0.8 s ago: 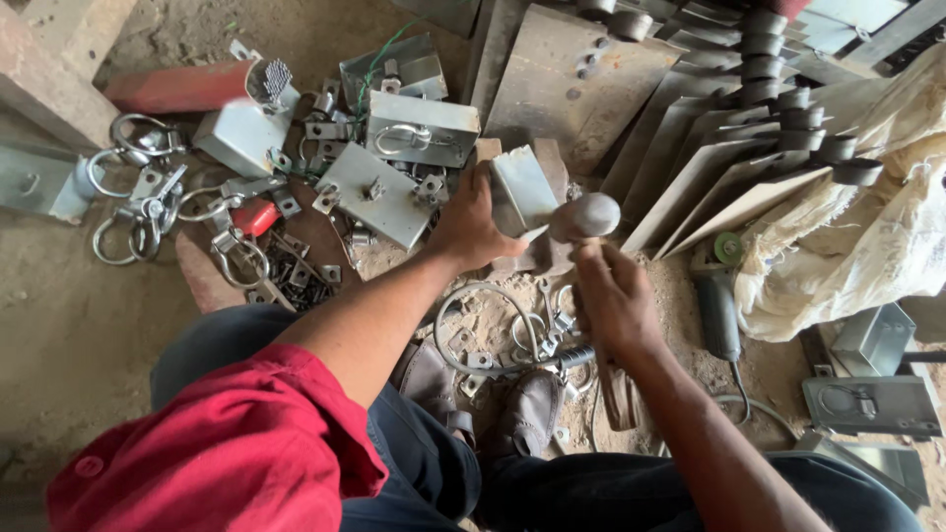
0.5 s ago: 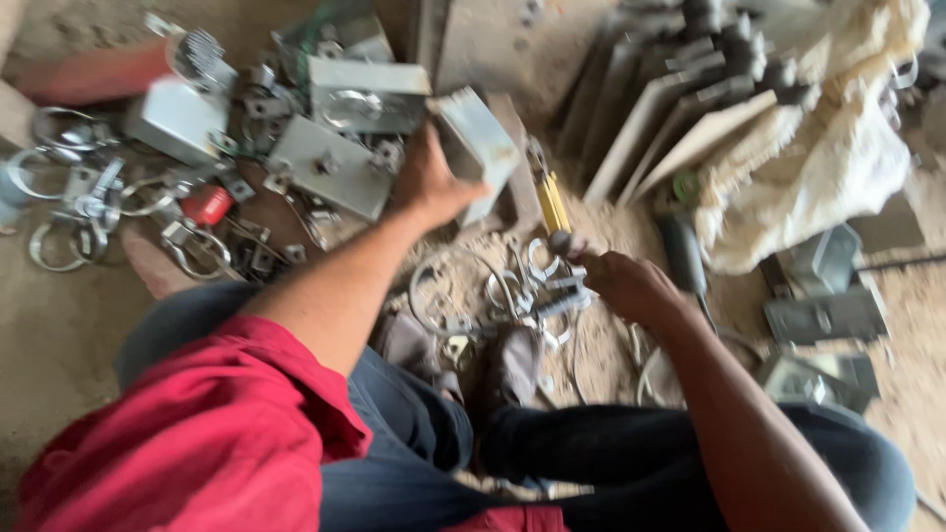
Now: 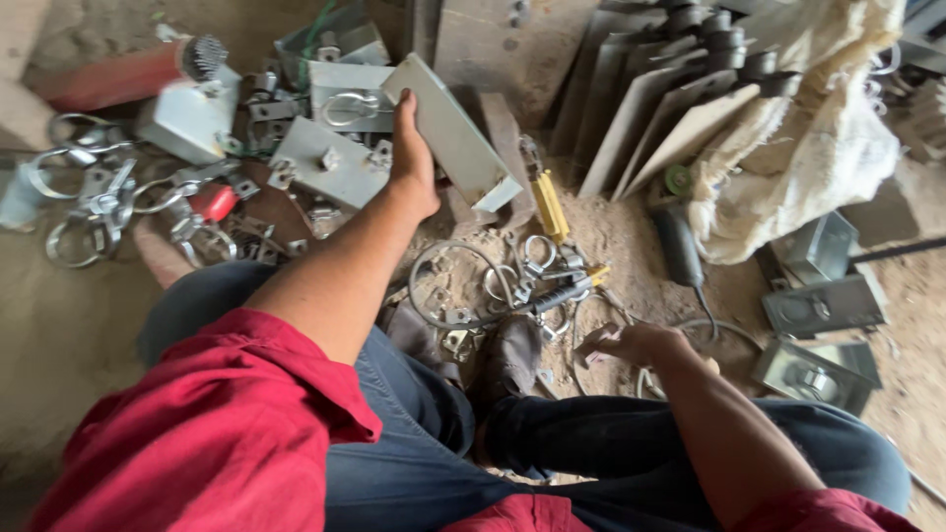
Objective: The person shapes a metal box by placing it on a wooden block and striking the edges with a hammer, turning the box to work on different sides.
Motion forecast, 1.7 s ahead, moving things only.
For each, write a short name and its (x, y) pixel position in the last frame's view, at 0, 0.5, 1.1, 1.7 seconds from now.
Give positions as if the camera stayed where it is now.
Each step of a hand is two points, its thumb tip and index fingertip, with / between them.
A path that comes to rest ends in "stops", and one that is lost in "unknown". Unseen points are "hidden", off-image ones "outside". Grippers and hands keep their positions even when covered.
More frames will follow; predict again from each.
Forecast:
open rectangular sheet-metal box: (452, 133) (488, 151) (488, 158) (476, 157)
left hand: (407, 93)/(437, 106) (467, 109)/(457, 85) (402, 5)/(365, 18) (408, 21)/(390, 29)
right hand: (597, 353)/(618, 359) (561, 236)/(574, 200) (520, 204)/(517, 111) (491, 205)/(488, 117)

